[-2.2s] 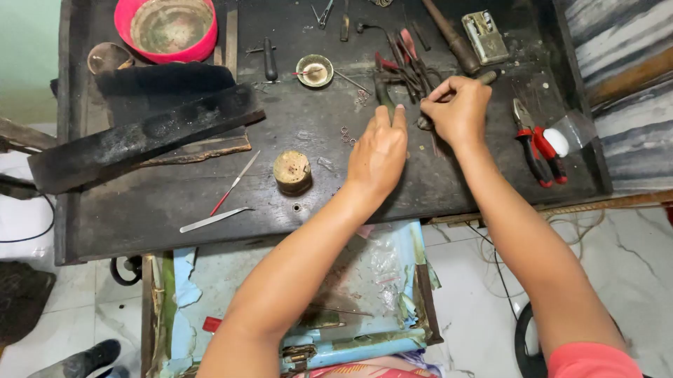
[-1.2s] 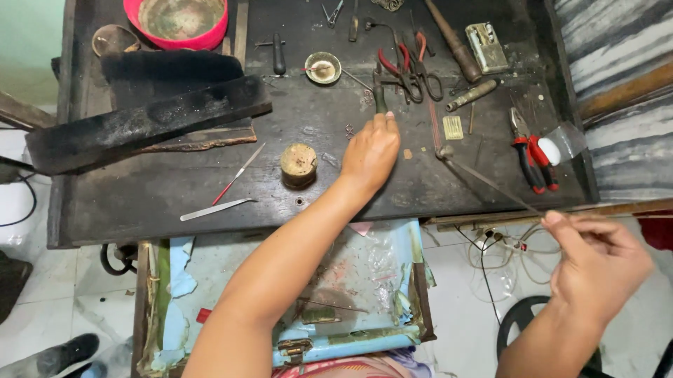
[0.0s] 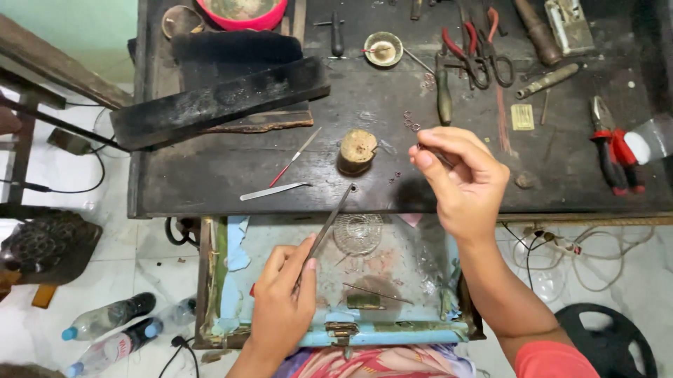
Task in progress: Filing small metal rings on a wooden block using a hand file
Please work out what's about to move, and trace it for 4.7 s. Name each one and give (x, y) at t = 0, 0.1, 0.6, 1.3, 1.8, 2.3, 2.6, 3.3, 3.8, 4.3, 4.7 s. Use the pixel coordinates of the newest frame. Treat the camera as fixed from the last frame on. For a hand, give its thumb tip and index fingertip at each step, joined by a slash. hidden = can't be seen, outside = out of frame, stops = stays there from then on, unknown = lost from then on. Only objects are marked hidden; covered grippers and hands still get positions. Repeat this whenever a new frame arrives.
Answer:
flat metal hand file: (325, 231) (315, 239) (282, 212) (347, 167) (357, 178) (362, 179) (362, 180) (361, 177) (362, 167) stops
small copper ring piece: (419, 147) (404, 133) (392, 148) (378, 151) stops
left hand: (312, 264)/(315, 237) (300, 265)/(299, 243) (285, 211)/(279, 206) (334, 212)/(342, 186) (346, 222)/(350, 195) (354, 221)/(357, 196) (355, 223)/(356, 194) (353, 222)/(356, 194) (353, 212)/(359, 186) (358, 208)/(364, 183) (359, 208)/(359, 182)
right hand: (421, 153)/(423, 141) (408, 139)/(409, 130) (397, 154)/(400, 147) (383, 158)/(388, 155) (376, 156)/(379, 154) stops

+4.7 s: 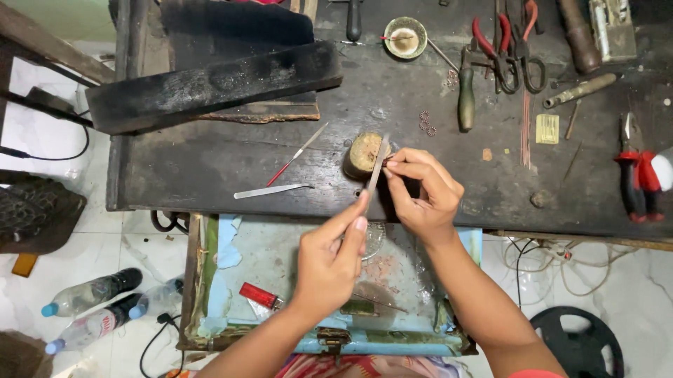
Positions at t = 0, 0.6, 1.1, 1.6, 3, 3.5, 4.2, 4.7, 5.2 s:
flat metal hand file: (374, 177) (376, 170) (377, 164) (380, 154) (376, 161) (382, 147) (375, 166) (372, 175) (364, 178)
left hand: (363, 224)/(366, 194) (362, 210)/(371, 185) (368, 201)/(376, 178) (361, 211)/(369, 188) (362, 193)/(369, 169) (362, 219)/(370, 196) (364, 207)/(371, 182) (361, 216)/(367, 193) (349, 223)/(357, 198)

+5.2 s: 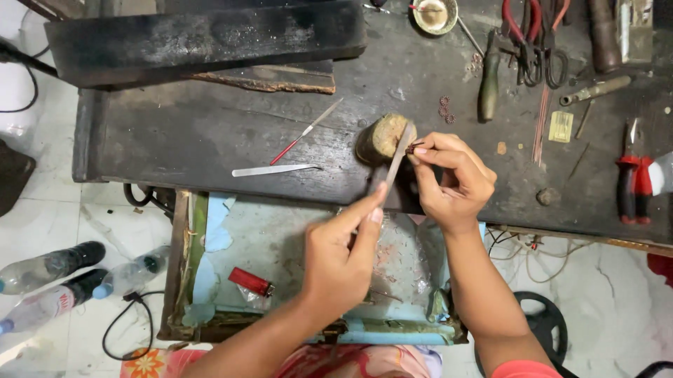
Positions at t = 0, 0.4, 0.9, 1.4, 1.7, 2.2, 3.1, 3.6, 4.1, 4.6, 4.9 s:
flat metal hand file: (394, 165) (394, 135) (400, 150) (394, 168) (413, 127) (416, 134) (405, 165) (406, 153) (402, 139) (417, 132) (408, 125)
left hand: (375, 214)/(383, 187) (374, 188)/(384, 162) (385, 196)/(396, 173) (376, 215)/(391, 184) (394, 166)/(407, 141) (397, 177)/(409, 150) (391, 214)/(399, 187) (392, 207)/(398, 180) (387, 189)/(395, 161) (395, 169)/(409, 143) (385, 172)/(399, 145)

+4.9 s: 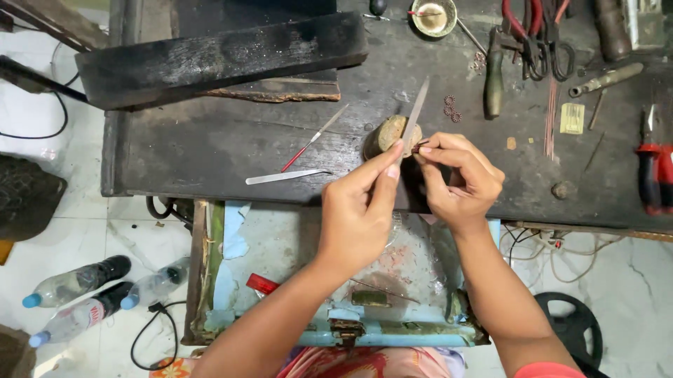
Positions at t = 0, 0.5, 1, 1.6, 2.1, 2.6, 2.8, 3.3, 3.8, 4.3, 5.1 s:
flat metal hand file: (410, 124) (419, 136) (410, 112) (430, 152) (434, 151) (430, 144) (418, 140) (397, 178) (404, 166) (412, 145) (416, 138)
small copper ring piece: (419, 147) (421, 145) (424, 151) (433, 233) (435, 233) (434, 226) (419, 194) (419, 146) stops
left hand: (391, 172)/(402, 144) (394, 175)/(410, 151) (393, 170)/(397, 135) (424, 234)/(423, 226) (427, 235)/(426, 227) (431, 225)/(436, 218) (400, 215)/(401, 170) (380, 224)/(389, 194) (389, 211)/(397, 185) (398, 188)/(408, 161) (400, 178)/(412, 151)
right hand: (420, 148)/(422, 153) (422, 147)/(422, 152) (424, 156)/(427, 159) (432, 235)/(441, 233) (436, 237)/(442, 232) (427, 234)/(435, 226) (421, 198)/(427, 196) (424, 150)/(426, 154) stops

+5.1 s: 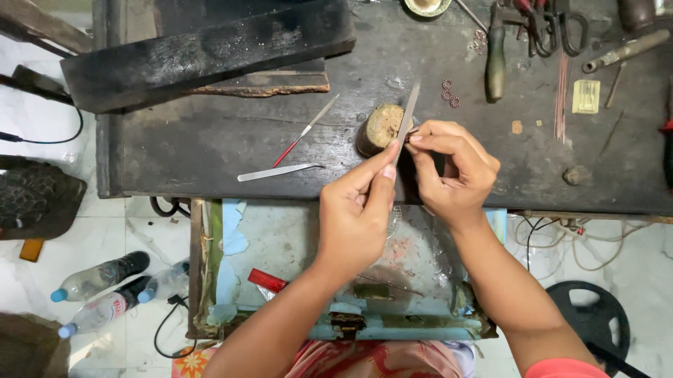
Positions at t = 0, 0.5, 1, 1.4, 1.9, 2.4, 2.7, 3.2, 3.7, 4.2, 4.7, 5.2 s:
flat metal hand file: (404, 128) (398, 144) (394, 152) (404, 129) (391, 138) (391, 165) (391, 165) (401, 134) (402, 122) (401, 123) (401, 119) (402, 117)
left hand: (389, 171)/(399, 143) (384, 188)/(394, 161) (379, 196)/(388, 167) (387, 171)/(397, 144) (378, 182)/(387, 153) (379, 214)/(387, 185) (377, 213)/(386, 185) (384, 180)/(395, 152) (386, 170)/(397, 141) (377, 187)/(388, 161) (387, 165)/(398, 138) (388, 162)/(399, 135)

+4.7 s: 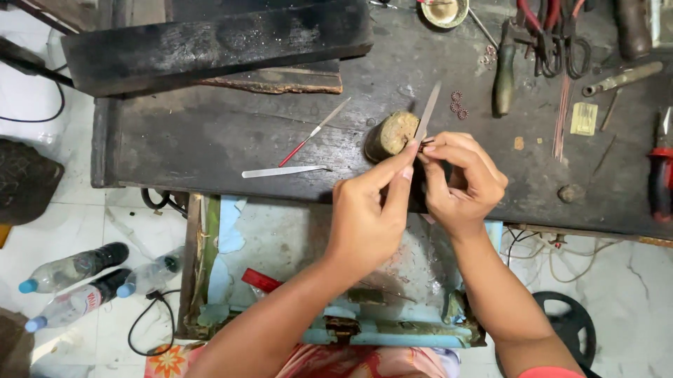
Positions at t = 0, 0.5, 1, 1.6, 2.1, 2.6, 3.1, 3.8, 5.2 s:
flat metal hand file: (422, 128) (423, 126) (421, 131) (410, 137) (412, 126) (411, 124) (411, 129) (418, 144) (406, 130)
left hand: (404, 172)/(416, 146) (405, 169)/(417, 143) (404, 176)/(419, 147) (393, 187)/(404, 159) (395, 182)/(406, 151) (397, 177)/(403, 147) (395, 186)/(403, 157) (402, 191)/(412, 163) (386, 180)/(399, 156)

